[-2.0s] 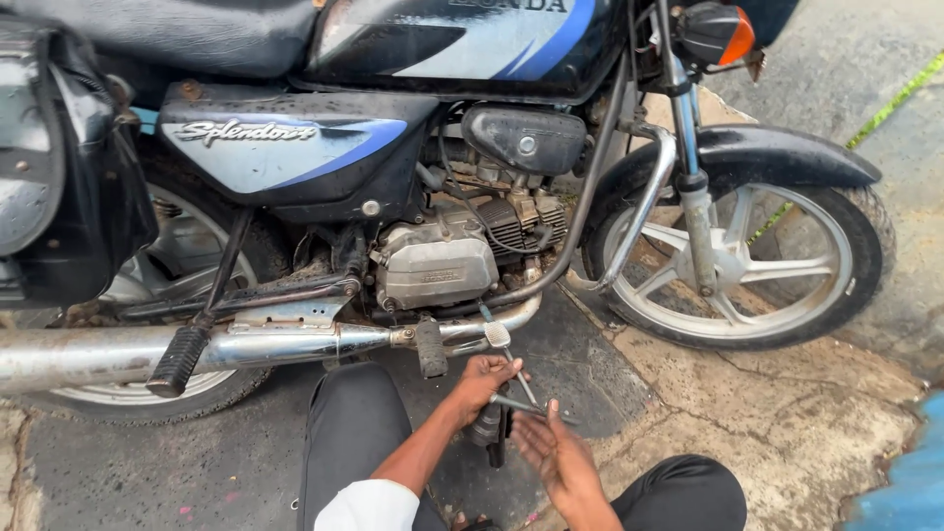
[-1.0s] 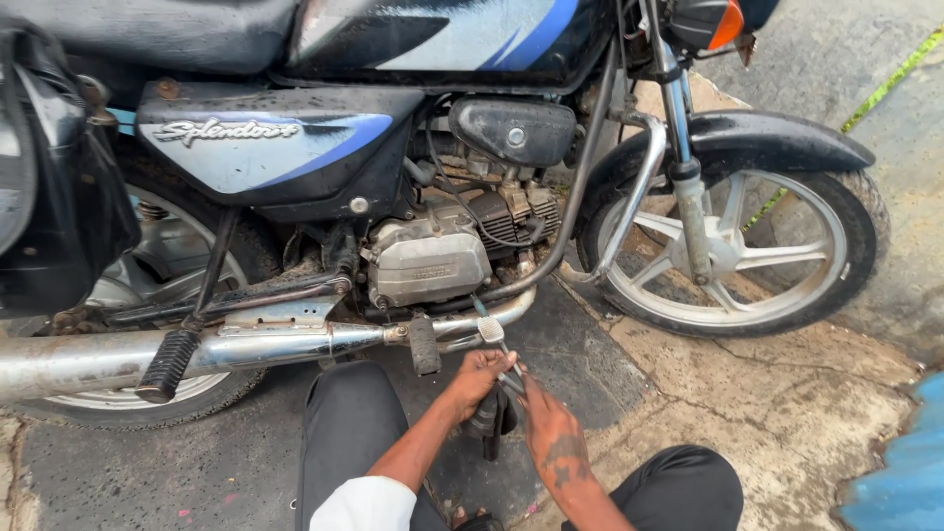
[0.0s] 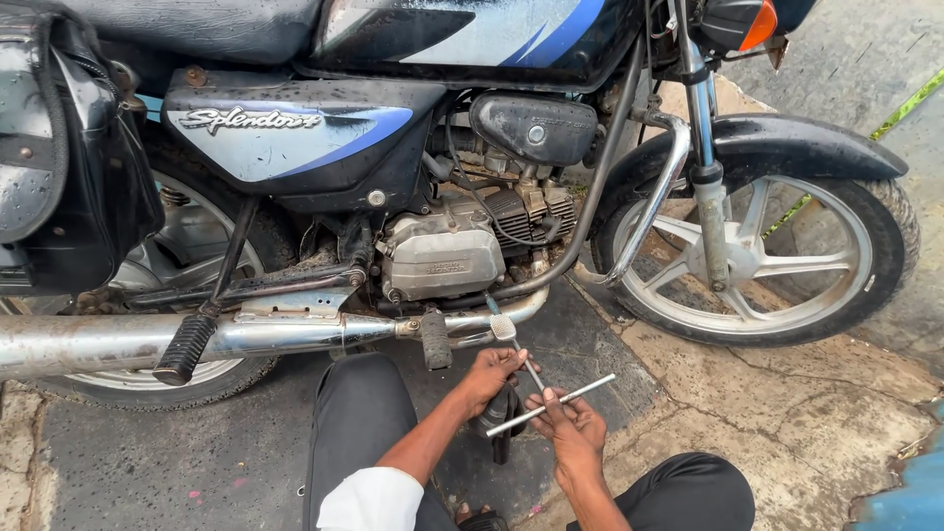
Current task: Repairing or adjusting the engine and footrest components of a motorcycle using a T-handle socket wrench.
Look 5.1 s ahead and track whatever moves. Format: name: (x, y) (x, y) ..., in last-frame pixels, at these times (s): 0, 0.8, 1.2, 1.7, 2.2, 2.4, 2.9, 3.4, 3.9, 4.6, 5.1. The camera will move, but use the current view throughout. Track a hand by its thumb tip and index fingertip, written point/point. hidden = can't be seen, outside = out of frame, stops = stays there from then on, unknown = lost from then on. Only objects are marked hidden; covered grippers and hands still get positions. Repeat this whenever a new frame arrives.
left hand: (526, 353)/(533, 366) (519, 352)/(529, 366) (517, 348)/(529, 361) (532, 362)/(527, 377) (536, 373)/(527, 382) (539, 373)/(533, 386) (538, 358)/(539, 370) (539, 365)/(535, 376) stops
right hand: (548, 395)/(544, 393) (528, 425)/(543, 402) (550, 402)/(541, 404) (536, 401)/(536, 376) (542, 423)/(517, 397) (548, 418)/(517, 387) (562, 401)/(571, 392) (550, 388)/(549, 379) (543, 396)/(542, 378) (561, 388)/(552, 395) (542, 395)/(544, 390)

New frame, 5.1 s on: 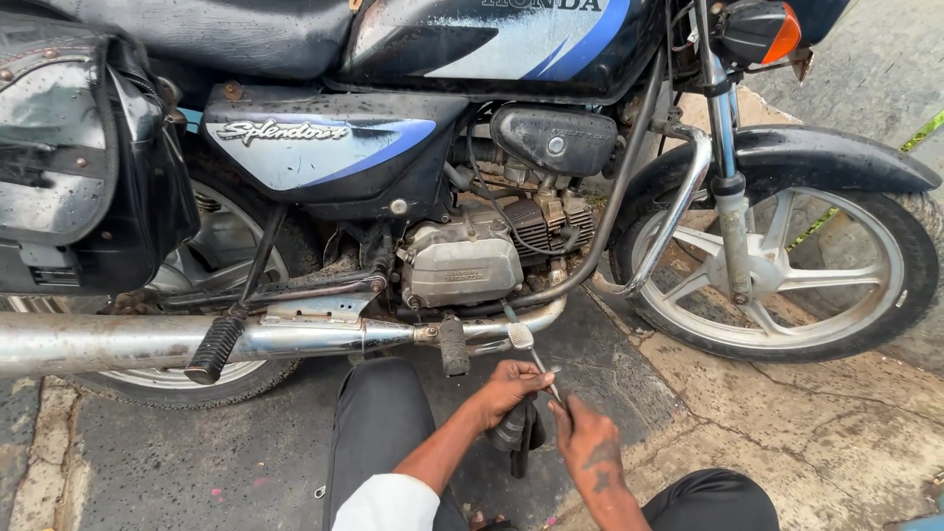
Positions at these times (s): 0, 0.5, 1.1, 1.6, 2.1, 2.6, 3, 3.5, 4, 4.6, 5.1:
steel T-handle socket wrench: (549, 382) (551, 385) (553, 393) (562, 394) (567, 395) (562, 390) (555, 382) stops
left hand: (553, 378)/(549, 383) (551, 378)/(548, 382) (552, 383)/(548, 387) (559, 382)/(517, 348) (564, 389)/(519, 359) (559, 391)/(513, 353) (557, 379)/(526, 358) (557, 382)/(529, 360) (559, 377)/(532, 362) (561, 383)/(553, 365) (560, 378)/(549, 362)
right hand: (557, 407)/(560, 402) (562, 434)/(559, 435) (564, 415)/(563, 412) (573, 420)/(574, 409) (584, 422)/(584, 414) (572, 417)/(576, 406) (562, 406)/(569, 394) (569, 414)/(563, 390) (588, 426)/(584, 431) (565, 420)/(573, 400) (577, 435)/(585, 428)

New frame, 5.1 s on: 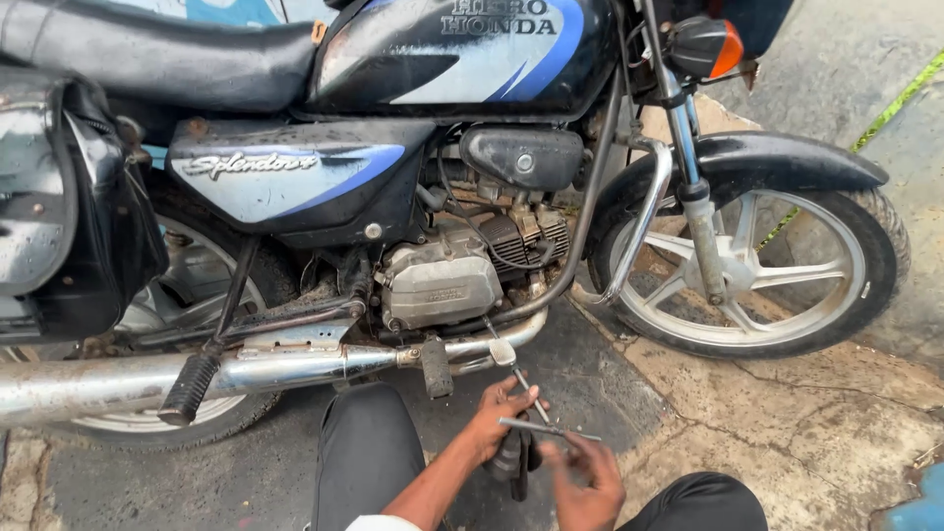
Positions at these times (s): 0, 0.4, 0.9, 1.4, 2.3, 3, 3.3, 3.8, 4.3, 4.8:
right hand: (556, 447)/(564, 438) (559, 429)/(553, 436) (543, 441)/(547, 419) (560, 448)/(566, 447) (547, 444)/(542, 415) (562, 438)/(549, 446) (551, 431)/(550, 427) (541, 435)/(546, 425) (552, 454)/(549, 452) (552, 437)/(549, 446)

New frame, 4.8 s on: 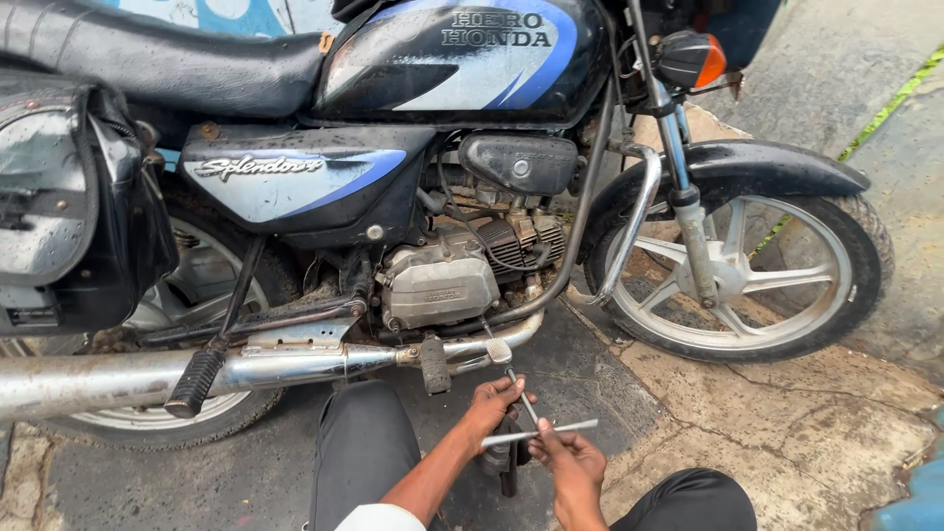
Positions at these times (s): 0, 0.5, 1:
left hand: (522, 382)/(530, 383) (540, 404)/(541, 404) (533, 404)/(532, 407)

